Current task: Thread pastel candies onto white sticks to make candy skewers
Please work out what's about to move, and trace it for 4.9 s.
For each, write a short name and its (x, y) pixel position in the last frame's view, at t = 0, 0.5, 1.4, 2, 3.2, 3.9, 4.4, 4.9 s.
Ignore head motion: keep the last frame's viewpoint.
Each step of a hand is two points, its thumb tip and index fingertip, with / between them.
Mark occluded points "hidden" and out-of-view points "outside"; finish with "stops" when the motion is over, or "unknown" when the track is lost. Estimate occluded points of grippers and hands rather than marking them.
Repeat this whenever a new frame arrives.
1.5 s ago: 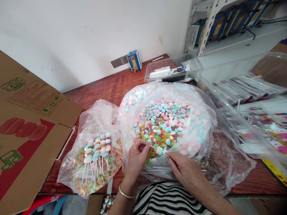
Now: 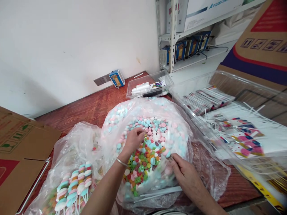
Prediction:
pastel candy skewer: (168, 155) (171, 154) (167, 156) (168, 155) (158, 165) (156, 166) (157, 166) (160, 161)
blue and pink marshmallow: hidden hidden hidden hidden (144, 147) (148, 151) (151, 155) (154, 155)
left hand: (145, 133)/(146, 134) (147, 124)/(151, 122) (149, 129)/(151, 129) (150, 133)/(151, 131) (147, 150)/(146, 148) (149, 155)/(149, 151) (152, 160)/(153, 154) (140, 161)/(140, 148)
right hand: (170, 160)/(170, 167) (174, 161)/(173, 166) (172, 163)/(171, 168) (172, 162)/(171, 167) (164, 177)/(166, 188) (159, 174)/(164, 187) (158, 174)/(161, 183) (164, 166)/(168, 177)

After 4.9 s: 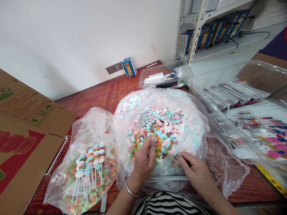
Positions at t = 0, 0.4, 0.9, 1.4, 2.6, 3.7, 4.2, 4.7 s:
pastel candy skewer: (171, 150) (179, 144) (170, 149) (166, 154) (160, 159) (156, 155) (159, 154) (172, 143)
blue and pink marshmallow: (166, 144) (173, 137) (164, 149) (159, 148) (154, 155) (151, 151) (156, 149) (168, 137)
left hand: (152, 148)/(153, 136) (142, 130)/(146, 131) (146, 146)/(148, 147) (144, 153)/(147, 151) (148, 155)/(149, 151) (145, 145)/(147, 142) (149, 139)/(155, 143) (158, 122)/(161, 121)
right hand: (176, 156)/(178, 165) (184, 153)/(181, 157) (177, 156)/(178, 164) (173, 161)/(174, 169) (169, 166)/(169, 173) (167, 166)/(160, 163) (168, 164)/(163, 168) (177, 150)/(177, 158)

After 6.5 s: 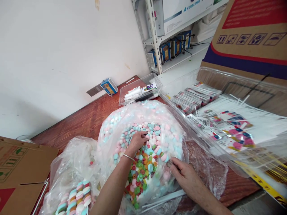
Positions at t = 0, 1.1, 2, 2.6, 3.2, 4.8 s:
pastel candy skewer: (164, 156) (161, 164) (160, 166) (157, 165) (148, 161) (79, 187)
blue and pink marshmallow: (158, 150) (152, 163) (151, 165) (150, 165) (139, 165) hidden
pastel marshmallow: hidden (139, 155) (140, 156) (143, 157) (135, 156) (74, 181)
left hand: (148, 138)/(148, 134) (139, 157)/(137, 155) (141, 158)/(138, 155) (144, 161)/(142, 156) (126, 153)/(134, 153) (75, 182)/(77, 181)
right hand: (170, 164)/(168, 170) (166, 178)/(168, 185) (165, 178)/(167, 186) (163, 179)/(166, 189) (152, 179)/(152, 181) (145, 190)/(149, 196)

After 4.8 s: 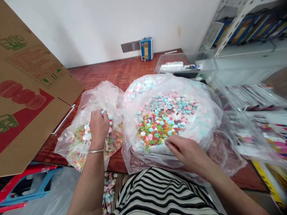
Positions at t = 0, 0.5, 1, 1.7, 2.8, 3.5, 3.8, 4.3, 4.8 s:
white skewer stick: hidden (165, 158) (171, 154) (225, 144) (223, 109) (224, 117) (251, 120) (217, 122) (205, 139)
large plastic bag of candies: (170, 118) (170, 118) (170, 118) (166, 125) (169, 112) (168, 114) (182, 108) (180, 113) (174, 118)
pastel marshmallow: (103, 112) (106, 116) stops
left hand: (107, 112)/(107, 113) (130, 129)/(130, 124) (171, 154)/(171, 152) (184, 153)/(201, 145) (204, 96)/(196, 99) (210, 111)/(210, 112) (199, 109)/(200, 105) (179, 121)/(182, 116) (183, 157)/(192, 159)
right hand: (167, 143)/(167, 149) (172, 158)/(171, 162) (175, 158)/(172, 156) (223, 139)/(209, 137) (210, 113)/(208, 112) (213, 119)/(209, 116) (229, 121)/(226, 118) (213, 122)/(205, 115) (207, 142)/(199, 136)

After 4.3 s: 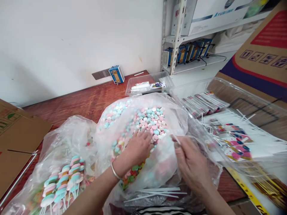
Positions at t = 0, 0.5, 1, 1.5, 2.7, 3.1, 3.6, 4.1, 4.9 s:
white skewer stick: (178, 142) (180, 156) (176, 157) (172, 158) (153, 157) (156, 159) (160, 164) (156, 167) (143, 172)
white and pink marshmallow: hidden hidden hidden (153, 138) (146, 145) (149, 147) (155, 155) (153, 165) (143, 172)
left hand: (153, 144)/(155, 137) (161, 191)/(170, 189) (152, 142)/(157, 140) (156, 139)/(155, 133) (148, 148)/(148, 141) (150, 150)/(151, 145) (154, 159)/(157, 151) (127, 163)/(131, 157) (133, 164)/(135, 162)
right hand: (175, 144)/(169, 135) (181, 160)/(176, 154) (179, 165)/(173, 153) (174, 163)/(167, 151) (159, 168)/(152, 153) (160, 167)/(152, 153) (161, 168)/(158, 172) (157, 171)/(158, 179) (149, 177)/(150, 186)

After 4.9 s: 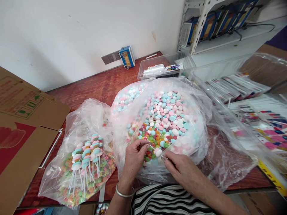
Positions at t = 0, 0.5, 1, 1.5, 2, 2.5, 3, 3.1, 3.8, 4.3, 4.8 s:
white skewer stick: (159, 153) (160, 154) (163, 153) (164, 150) (169, 147) (192, 136) (199, 134) (200, 134) (197, 134) (195, 134) (174, 144)
white and pink marshmallow: (158, 153) (160, 153) (162, 153) (163, 149) (167, 146) (191, 133) (198, 131) (198, 132) (196, 131) (192, 126) (174, 143)
light blue marshmallow: hidden hidden hidden hidden hidden hidden hidden hidden hidden (184, 132) (158, 127)
left hand: (149, 145)/(150, 143) (153, 149)/(155, 147) (149, 145)/(152, 143) (159, 144)/(158, 143) (167, 141)/(165, 143) (181, 119)/(183, 120) (171, 119)/(173, 120) (171, 118)/(174, 118) (172, 118)/(174, 118) (190, 137)/(182, 129) (162, 130)/(158, 125)
right hand: (165, 157)/(166, 165) (166, 157)/(167, 166) (169, 158)/(169, 165) (169, 154)/(168, 161) (172, 155)/(170, 159) (195, 141)/(194, 148) (202, 140)/(199, 146) (203, 141)/(200, 147) (201, 140)/(198, 146) (186, 134)/(185, 136) (179, 153)/(179, 162)

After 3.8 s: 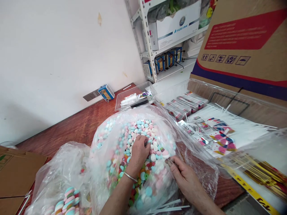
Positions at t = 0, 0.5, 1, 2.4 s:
white skewer stick: (166, 156) (162, 158) (148, 174) (148, 174)
white and pink marshmallow: (165, 153) (158, 150) (147, 174) (148, 174)
light blue marshmallow: hidden (151, 160) (132, 159) (141, 169)
left hand: (148, 143)/(149, 143) (155, 164)/(152, 156) (135, 162)/(132, 156) (132, 177)/(131, 164)
right hand: (169, 162)/(170, 170) (155, 160)/(156, 162) (152, 185)/(155, 196) (150, 178)/(151, 187)

